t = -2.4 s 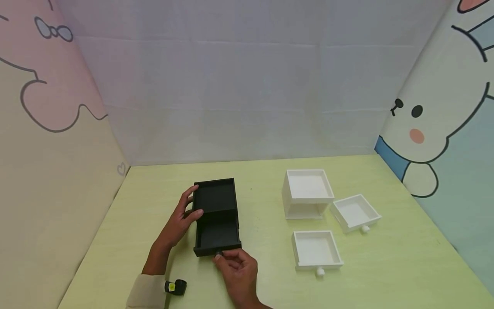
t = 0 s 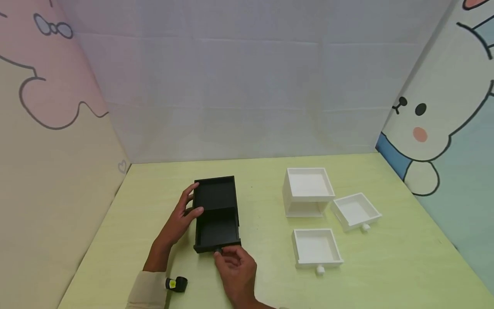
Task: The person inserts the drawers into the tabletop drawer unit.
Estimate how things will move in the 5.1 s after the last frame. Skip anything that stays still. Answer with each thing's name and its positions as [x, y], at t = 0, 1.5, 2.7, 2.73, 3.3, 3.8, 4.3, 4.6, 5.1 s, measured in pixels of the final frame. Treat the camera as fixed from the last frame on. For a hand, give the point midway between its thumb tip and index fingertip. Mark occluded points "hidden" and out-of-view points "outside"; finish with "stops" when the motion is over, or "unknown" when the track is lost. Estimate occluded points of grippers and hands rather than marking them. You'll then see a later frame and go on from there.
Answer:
black drawer with knob: [217, 233] [217, 224] stops
right hand: [215, 251] [214, 237] [214, 236] [214, 236] [215, 234] [215, 232] [215, 229] stops

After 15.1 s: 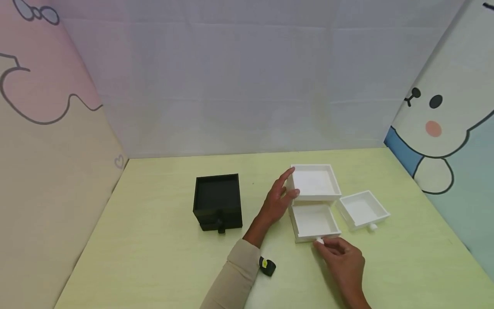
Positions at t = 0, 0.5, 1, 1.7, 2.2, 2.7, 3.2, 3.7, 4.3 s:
right hand: [317, 243] [317, 242] [314, 242] [314, 240] [314, 239] [313, 240] [311, 237] [312, 233] [311, 230]

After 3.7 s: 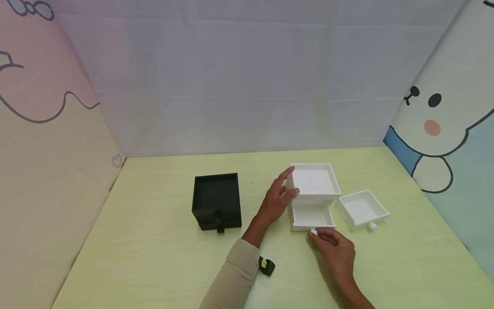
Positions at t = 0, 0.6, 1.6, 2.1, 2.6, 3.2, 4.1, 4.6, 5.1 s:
right hand: [311, 232] [310, 229] [310, 230] [310, 226] [309, 220] [308, 214] [306, 214] [317, 224] [351, 223]

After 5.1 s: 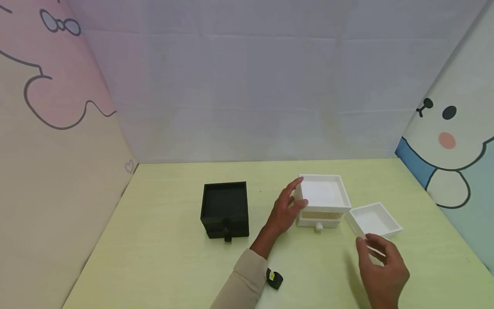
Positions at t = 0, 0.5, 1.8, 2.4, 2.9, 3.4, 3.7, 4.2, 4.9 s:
white drawer with knob: [374, 221] [374, 221] [374, 221] [372, 222] [374, 224] [374, 227] [375, 227] [374, 228] [371, 235]
right hand: [362, 237] [399, 238] [392, 240] [382, 241] [377, 245] [374, 246] [375, 246] [374, 248] [370, 256]

